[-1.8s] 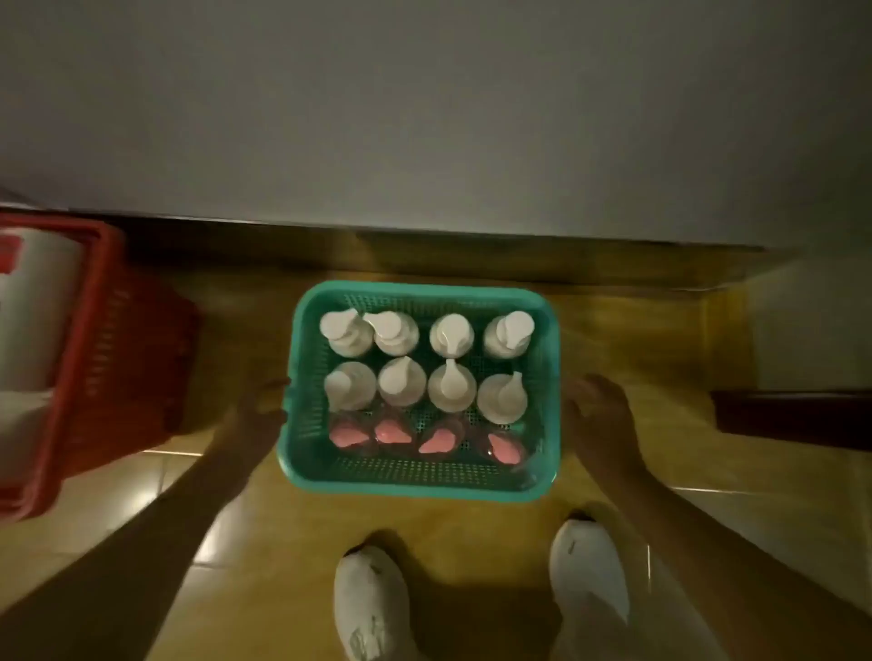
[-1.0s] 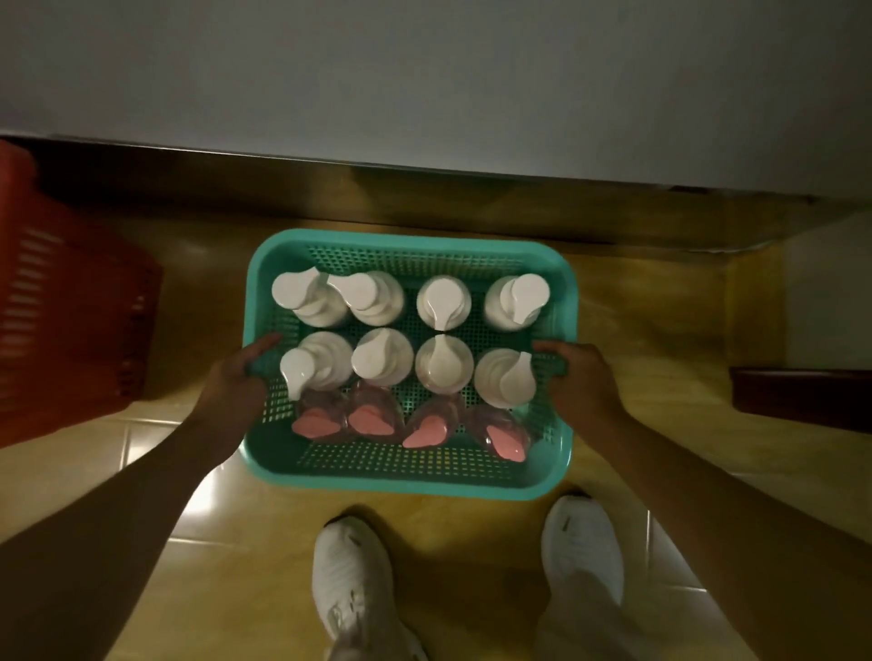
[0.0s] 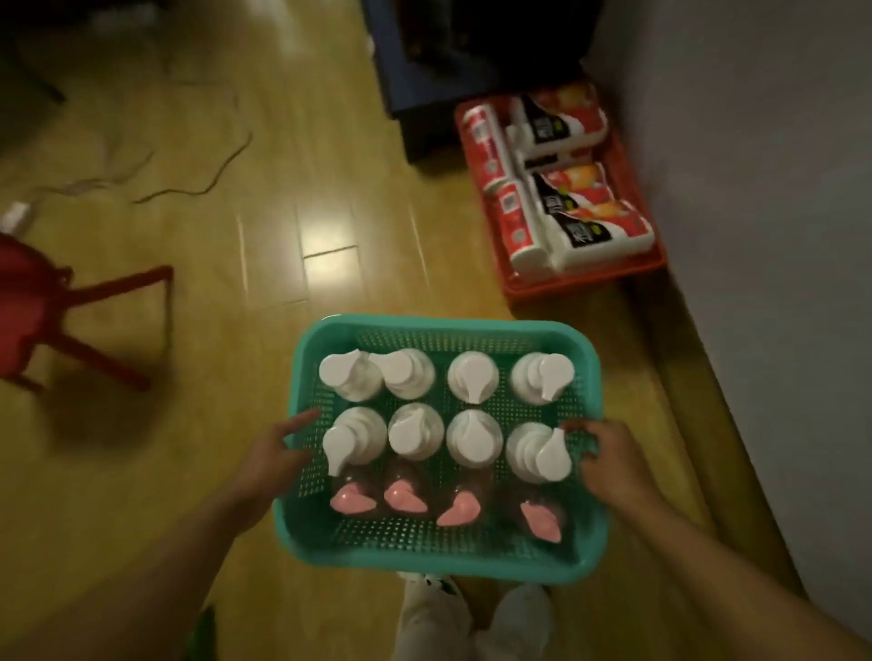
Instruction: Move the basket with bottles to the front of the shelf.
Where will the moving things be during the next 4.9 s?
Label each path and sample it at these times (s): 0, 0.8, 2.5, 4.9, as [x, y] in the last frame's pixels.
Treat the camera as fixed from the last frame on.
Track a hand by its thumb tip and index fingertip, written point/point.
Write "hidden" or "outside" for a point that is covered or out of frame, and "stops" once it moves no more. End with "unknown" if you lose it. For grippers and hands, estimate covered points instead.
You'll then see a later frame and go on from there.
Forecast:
green plastic basket: [444, 447] [94, 362] outside hidden
pink pump bottle: [538, 515] [250, 335] outside hidden
pink pump bottle: [463, 503] [191, 382] outside hidden
pink pump bottle: [405, 491] [143, 421] outside hidden
pink pump bottle: [354, 495] [117, 466] outside hidden
white pump bottle with blue label: [538, 452] [239, 321] outside hidden
white pump bottle with blue label: [474, 438] [186, 358] outside hidden
white pump bottle with blue label: [416, 431] [130, 398] outside hidden
white pump bottle with blue label: [354, 439] [78, 447] outside hidden
left hand: [306, 460]/[323, 414] [116, 488]/[91, 485] [61, 531]/[72, 571] unknown
right hand: [585, 463]/[553, 429] [254, 284]/[234, 295] outside unknown

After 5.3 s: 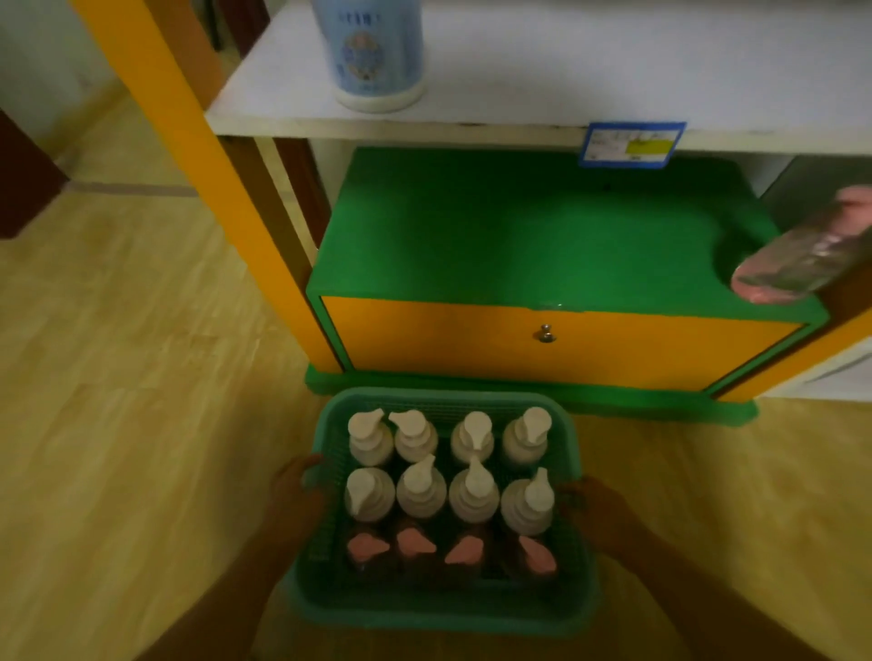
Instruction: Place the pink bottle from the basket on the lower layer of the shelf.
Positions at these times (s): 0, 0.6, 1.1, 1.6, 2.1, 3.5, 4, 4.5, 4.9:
green plastic basket: [444, 510] [476, 457] stops
pink pump bottle: [531, 556] [528, 557] [538, 565] [659, 410] [712, 262] [687, 252] [699, 244] stops
pink pump bottle: [466, 552] [469, 553] [476, 552] [533, 405] [526, 360] [544, 396] [556, 338] [560, 322] [577, 254]
left hand: [328, 478]/[330, 453] [478, 579]/[465, 564] [482, 555]/[474, 545] [563, 355]/[541, 366] [549, 310]/[565, 294] [562, 357]/[589, 348] [590, 289]/[606, 273] [602, 266]/[625, 243] [506, 291]/[527, 276]
right hand: [558, 497]/[556, 495] [541, 581]/[536, 562] [526, 557]/[529, 551] [682, 355]/[663, 330] [747, 213]/[733, 211] [708, 235]/[714, 193] [691, 285]/[699, 233] [565, 320]/[566, 291] [579, 236]/[588, 227]

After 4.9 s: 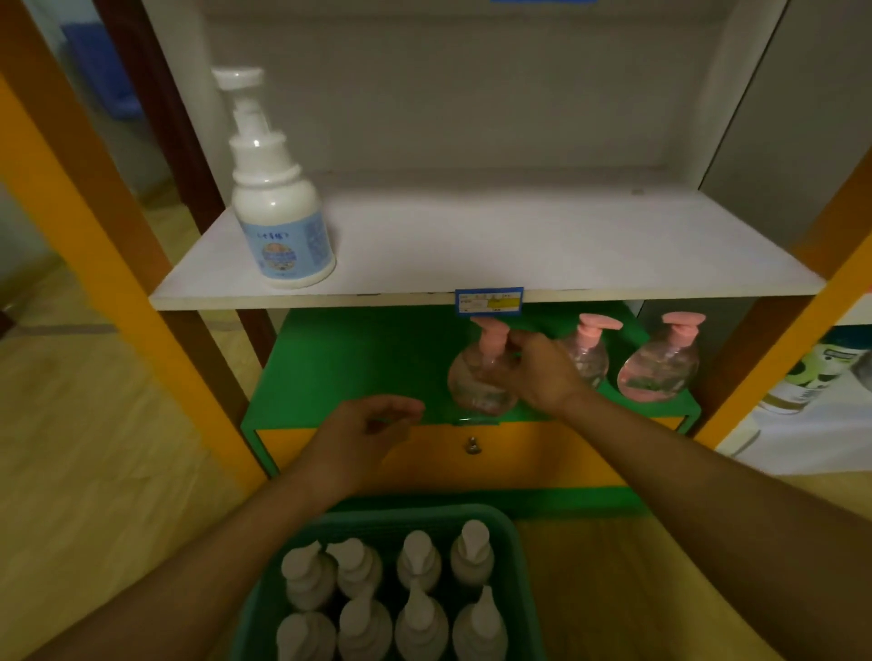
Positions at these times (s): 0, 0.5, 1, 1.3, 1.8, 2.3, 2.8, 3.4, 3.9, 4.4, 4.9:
pink pump bottle: [484, 373] [486, 366] [481, 371] [479, 367] [491, 365] [498, 361] stops
pink pump bottle: hidden hidden hidden hidden hidden outside outside outside [383, 379] [402, 377] [408, 371]
pink pump bottle: outside outside outside outside outside outside outside outside [294, 463] [281, 489] [284, 503]
left hand: [413, 418]/[428, 404] [392, 450]/[404, 439] [402, 451]/[415, 440] [409, 448]/[424, 436] [410, 460]/[425, 450] [354, 618]/[371, 598] outside outside [296, 441]/[308, 404] [288, 456]/[303, 415] [289, 472]/[301, 432]
right hand: [475, 363]/[485, 352] [478, 352]/[489, 342] [473, 345]/[481, 337] [468, 371]/[473, 346] [487, 357]/[513, 342] [398, 552]/[396, 547] outside [332, 644]/[342, 636] [383, 356]/[386, 351] [397, 351]/[395, 340] [400, 372]/[405, 328]

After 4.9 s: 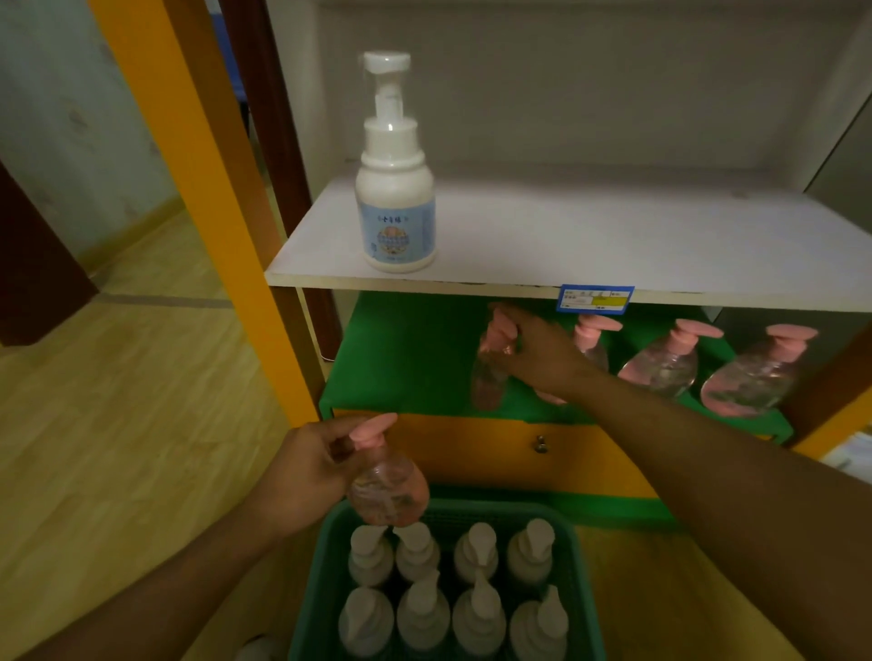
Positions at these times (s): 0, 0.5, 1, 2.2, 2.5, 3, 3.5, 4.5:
pink pump bottle: [386, 480] [394, 467] [395, 439] [398, 361] [396, 361] [396, 355] stops
left hand: [384, 451]/[396, 413] [389, 443]/[398, 407] [390, 418]/[397, 376] [336, 457]/[361, 447] [329, 456]/[355, 449] [333, 447]/[355, 443] [333, 460]/[357, 457] [380, 450]/[401, 434]
right hand: [484, 363]/[488, 320] [500, 342]/[494, 331] [487, 342]/[491, 322] [364, 351]/[390, 339] [381, 357]/[385, 326] [388, 334]/[392, 330] [389, 320]/[379, 317] [381, 367]/[380, 353]

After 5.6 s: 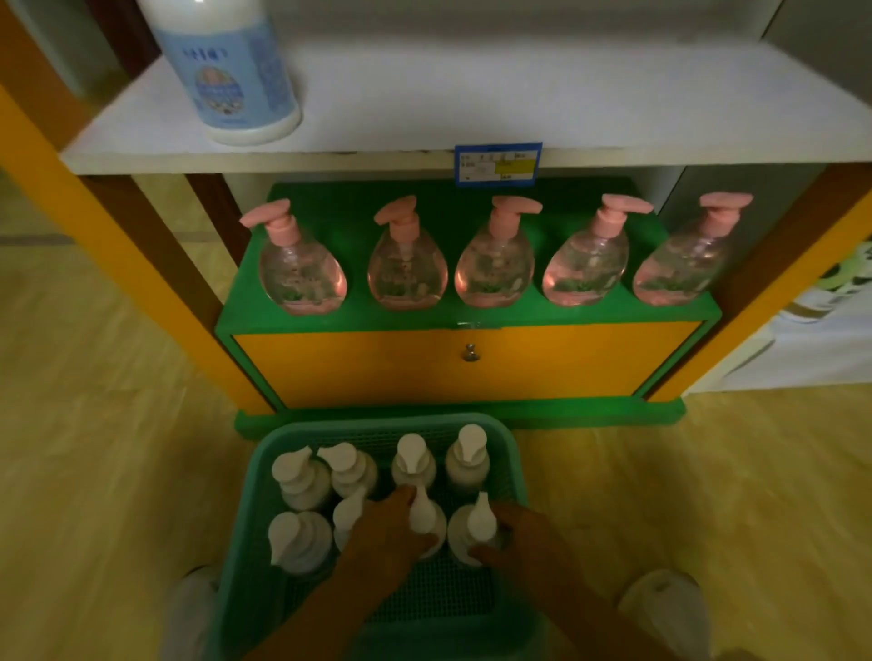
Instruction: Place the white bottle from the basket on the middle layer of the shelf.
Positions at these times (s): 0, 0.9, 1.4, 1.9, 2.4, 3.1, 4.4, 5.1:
white pump bottle with blue label: [474, 532] [629, 261] outside outside outside [354, 3] [365, 29] [365, 29]
white pump bottle with blue label: [421, 525] [428, 264] outside outside [62, 284] [152, 278] outside [518, 33]
left hand: [436, 529]/[421, 497] [470, 134]/[457, 81] unknown
right hand: [470, 546]/[469, 514] [584, 262]/[585, 203] outside outside outside outside outside outside

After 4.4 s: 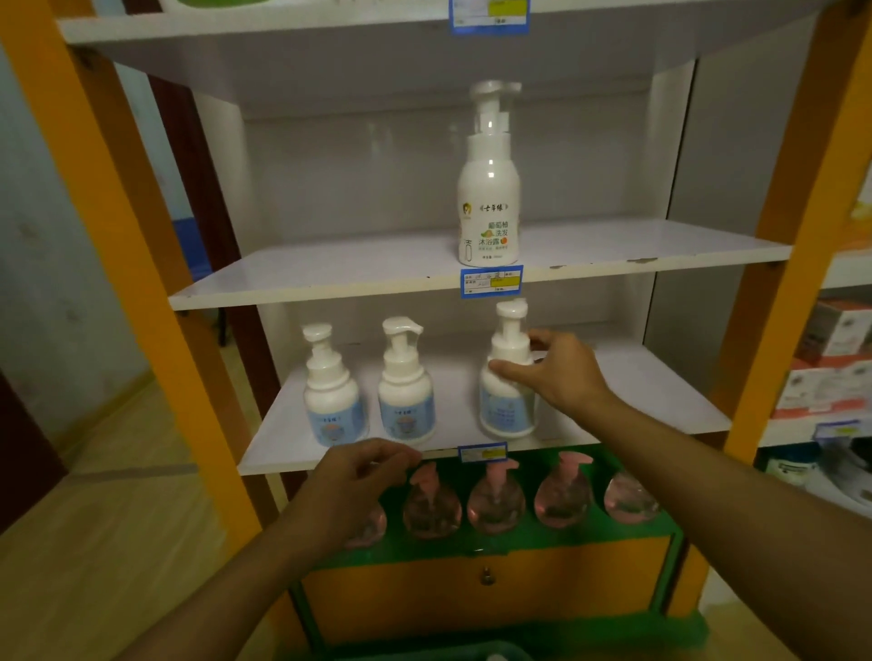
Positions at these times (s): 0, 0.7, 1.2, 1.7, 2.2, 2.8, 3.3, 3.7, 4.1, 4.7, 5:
white pump bottle with blue label: [508, 380] [486, 382] [488, 382] [488, 383] [484, 382] [485, 382] [491, 377] stops
white pump bottle with blue label: hidden hidden hidden hidden hidden hidden outside outside outside outside [440, 654]
left hand: [405, 454]/[423, 457] [383, 494]/[406, 503] [390, 502]/[415, 508] [395, 508]/[417, 509] [404, 512]/[424, 509] [411, 518]/[431, 513] [417, 514]/[424, 497] outside outside outside [386, 647]/[393, 611]
right hand: [491, 366]/[510, 340] [476, 369]/[480, 342] [469, 369]/[492, 328] [464, 368]/[482, 333] [468, 368]/[481, 331] [467, 371]/[481, 336] [451, 450]/[448, 434] outside outside outside [436, 633]/[439, 597]

